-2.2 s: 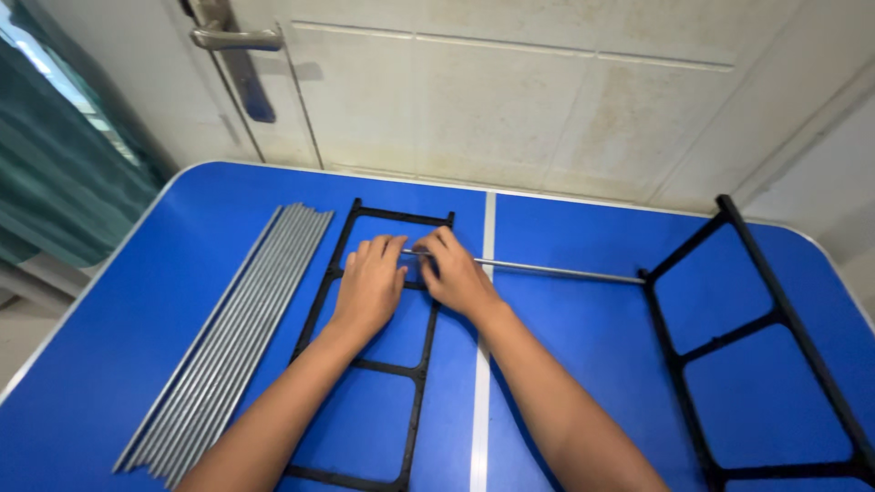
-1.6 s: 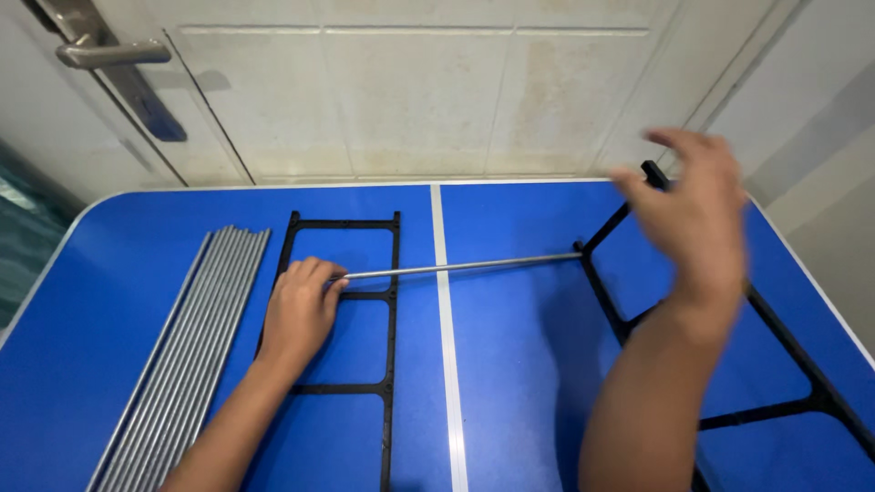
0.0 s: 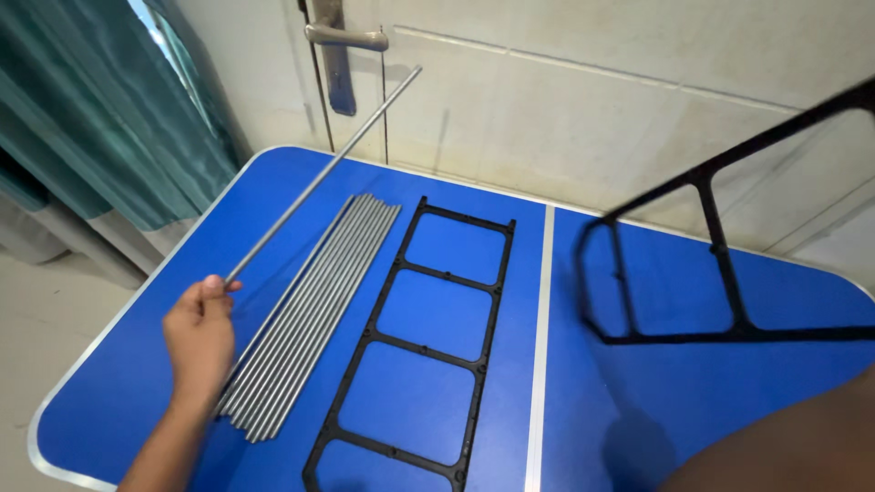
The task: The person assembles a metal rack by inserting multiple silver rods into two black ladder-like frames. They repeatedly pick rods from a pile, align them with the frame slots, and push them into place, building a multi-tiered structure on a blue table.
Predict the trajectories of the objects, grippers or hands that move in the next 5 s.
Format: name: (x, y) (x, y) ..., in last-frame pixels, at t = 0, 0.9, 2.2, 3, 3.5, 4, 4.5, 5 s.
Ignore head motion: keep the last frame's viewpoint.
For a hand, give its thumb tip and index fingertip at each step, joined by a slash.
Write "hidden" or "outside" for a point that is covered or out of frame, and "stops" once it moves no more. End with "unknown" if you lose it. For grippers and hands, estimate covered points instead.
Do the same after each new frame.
black ladder-like frame: hidden (447, 298) (400, 342) (404, 343) (411, 349) (406, 353) (458, 340) (607, 324)
silver metal rod: (317, 179) (252, 252) (290, 279) stops
left hand: (215, 276)/(236, 286) (167, 327)/(173, 335) (223, 358)/(212, 349) (323, 353)/(312, 321) (387, 377)/(389, 340) (376, 353)/(387, 329) (424, 340)/(435, 326) (467, 373)/(470, 326)

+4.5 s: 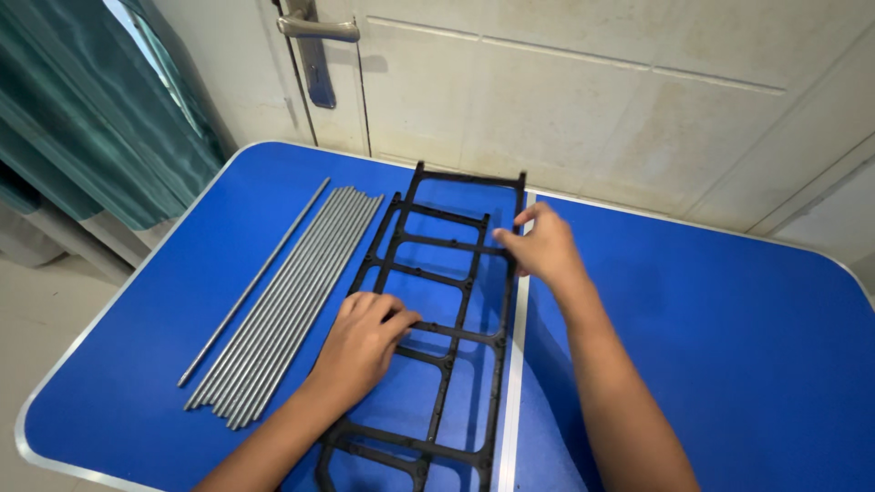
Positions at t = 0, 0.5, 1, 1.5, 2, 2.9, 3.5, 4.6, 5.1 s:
black ladder-like frame: (399, 351) (405, 347) (420, 348) (468, 351) (507, 372) (500, 376) (500, 376) (547, 453) (549, 453)
black ladder-like frame: (437, 329) (587, 307) (736, 415) (779, 423) stops
silver metal rod: (260, 275) (260, 275) (260, 275) (260, 275) (260, 275) (270, 266) (424, 195) (670, 132) (631, 167)
left hand: (404, 331)/(415, 317) (449, 362)/(451, 315) (427, 396)/(437, 353) (471, 395)/(480, 355) (506, 418)/(521, 368) (247, 292)/(243, 290) (389, 243)/(389, 236) (505, 296)/(499, 295) (512, 305)/(504, 272)
right hand: (503, 232)/(521, 228) (684, 203)/(708, 193) (774, 311)/(789, 305) (792, 348)/(790, 321) (662, 283)/(672, 257) (583, 179)/(578, 165) (530, 209)/(516, 208) (654, 151)/(638, 152) (601, 189)/(578, 218)

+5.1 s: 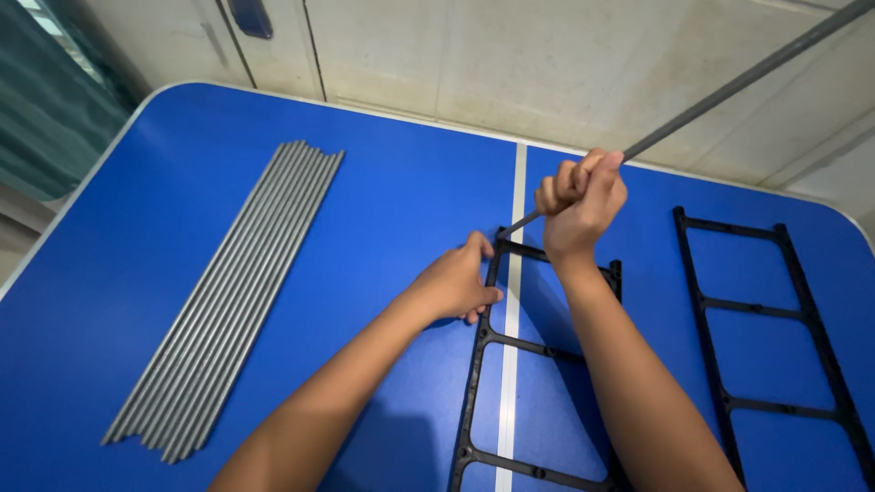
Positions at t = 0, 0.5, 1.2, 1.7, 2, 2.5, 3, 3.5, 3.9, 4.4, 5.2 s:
silver metal rod: (670, 127) (632, 128) (582, 105) (618, 107) (669, 78) stops
silver metal rod: hidden hidden hidden hidden hidden (306, 271) (352, 248) (438, 188) outside (778, 139) (724, 131)
left hand: (498, 296)/(489, 254) (499, 295)/(501, 230) (499, 294)/(499, 231) (453, 230)/(437, 201) (341, 192)/(336, 189) (337, 194)/(339, 192) (369, 156)/(367, 159) (346, 88)/(360, 75) (505, 183)/(508, 183) (557, 322)/(558, 271) (555, 319)/(544, 263)
right hand: (623, 156)/(585, 192) (580, 170)/(561, 200) (553, 151)/(540, 185) (563, 148)/(553, 130) (686, 111)/(677, 77) (727, 92)/(722, 78) (759, 92)/(758, 81) (521, 276)/(492, 244) outside (754, 177)/(686, 211) (699, 182)/(642, 221)

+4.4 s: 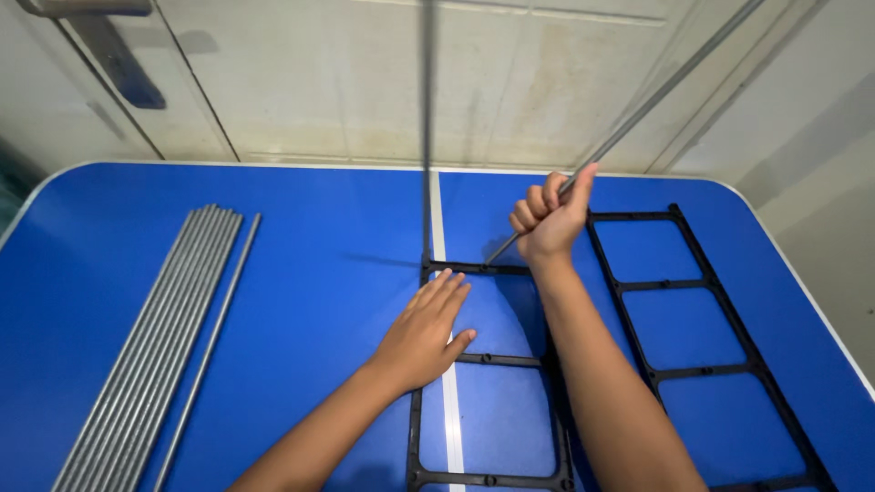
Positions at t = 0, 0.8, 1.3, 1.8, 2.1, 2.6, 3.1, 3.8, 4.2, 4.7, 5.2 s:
silver metal rod: (622, 130) (563, 133) (542, 134) (550, 139) (541, 138) (550, 107) stops
silver metal rod: (212, 342) (212, 342) (212, 342) (212, 342) (212, 342) (212, 342) (194, 359) (283, 311) (343, 278) (728, 181) (708, 136)
left hand: (472, 331)/(464, 284) (471, 330)/(452, 278) (470, 329)/(450, 276) (469, 329)/(448, 277) (468, 329)/(448, 276) (327, 237)/(308, 230) (229, 252)/(230, 249) (286, 216)/(286, 217) (263, 171)/(276, 166) (493, 319)/(489, 282) (498, 368)/(482, 303)
right hand: (603, 166)/(560, 206) (551, 181)/(522, 223) (539, 184)/(513, 226) (548, 182)/(518, 222) (536, 187)/(512, 227) (560, 152)/(504, 160) (605, 127)/(572, 120) (443, 213)/(438, 218) (362, 285)/(342, 296) (839, 158)/(724, 221) (702, 157)/(641, 193)

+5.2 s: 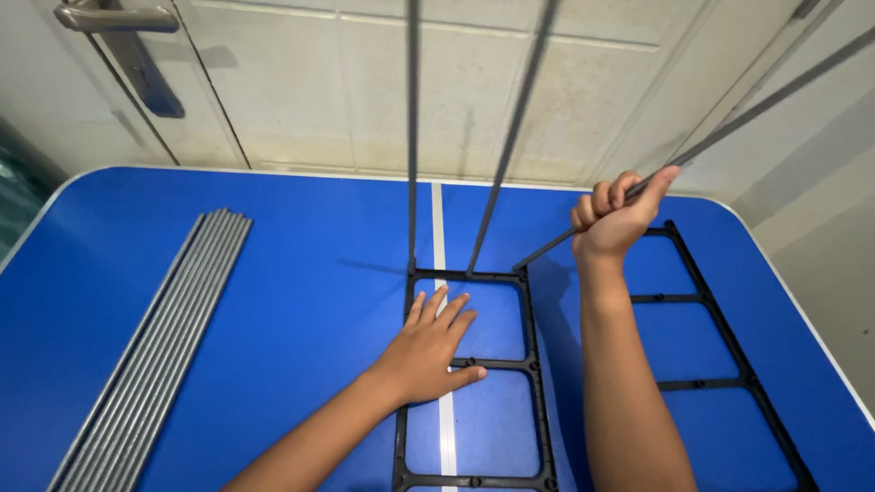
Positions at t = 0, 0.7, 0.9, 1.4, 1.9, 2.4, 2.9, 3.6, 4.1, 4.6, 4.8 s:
black ladder-like frame: (474, 481) (474, 481) (474, 481) (474, 481) (474, 481) (482, 462) outside (262, 421) (167, 386) (183, 392) (184, 382)
silver metal rod: (413, 126) (413, 126) (413, 126) (413, 126) (413, 126) (453, 124) (463, 114) (480, 132) (425, 178) (428, 180) (418, 176)
silver metal rod: (514, 130) (514, 130) (514, 130) (514, 130) (514, 130) (549, 130) (547, 128) (483, 177) (418, 212) (419, 211) (409, 210)
silver metal rod: (688, 154) (655, 147) (647, 148) (619, 143) (626, 139) (626, 141) (632, 160) (493, 217) (410, 236) stops
left hand: (484, 376)/(472, 312) (483, 376)/(472, 313) (482, 375)/(472, 312) (482, 373)/(473, 310) (484, 365)/(465, 310) (431, 341)/(409, 333) (411, 346)/(403, 355) (255, 247)/(241, 251) (207, 218)/(197, 218) (261, 200)/(259, 191) (386, 212)/(381, 209)
right hand: (683, 174)/(626, 208) (660, 163)/(612, 207) (652, 163)/(608, 209) (617, 170)/(583, 216) (663, 168)/(573, 182) (774, 146)/(693, 134) (767, 152)/(689, 151) (662, 162)/(611, 171) (542, 210)/(525, 228) (762, 180)/(764, 168) (716, 251)/(731, 237)

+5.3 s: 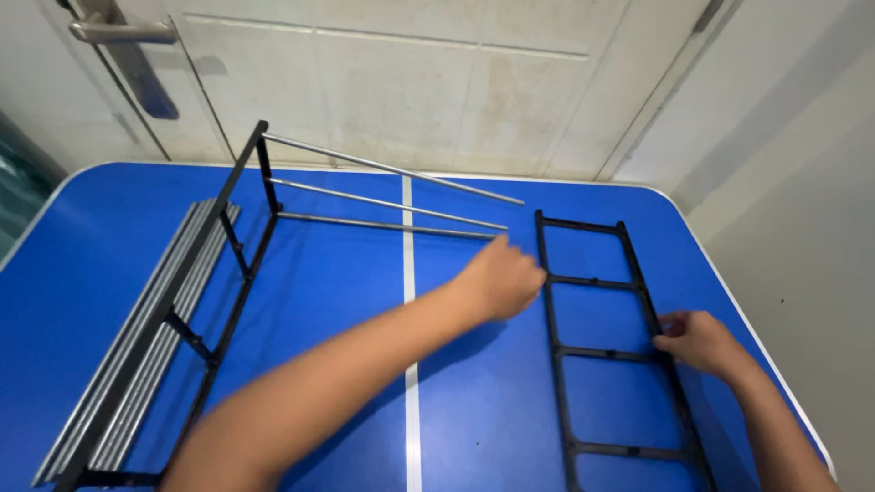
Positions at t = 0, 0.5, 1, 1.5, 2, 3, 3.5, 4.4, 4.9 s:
black ladder-like frame: (610, 354) (566, 332) (570, 345) (581, 351) (579, 352) (572, 350) stops
silver metal rod: (391, 205) (391, 205) (391, 205) (391, 205) (391, 205) (391, 205) (391, 205) (392, 182) (391, 189)
left hand: (527, 293)/(523, 289) (585, 356)/(580, 343) (591, 367)/(587, 357) (497, 257)/(495, 247) (492, 229)/(496, 221) (493, 229)/(498, 224) (495, 231)/(497, 224) (493, 194)/(485, 194) (492, 194)/(478, 202)
right hand: (656, 336)/(663, 320) (640, 278)/(619, 297) (527, 232)/(535, 217) (515, 220)/(514, 215) (510, 227)/(509, 220) (507, 226)/(508, 220) (506, 228)/(507, 221) (503, 224)/(507, 224) (504, 225)/(510, 228)

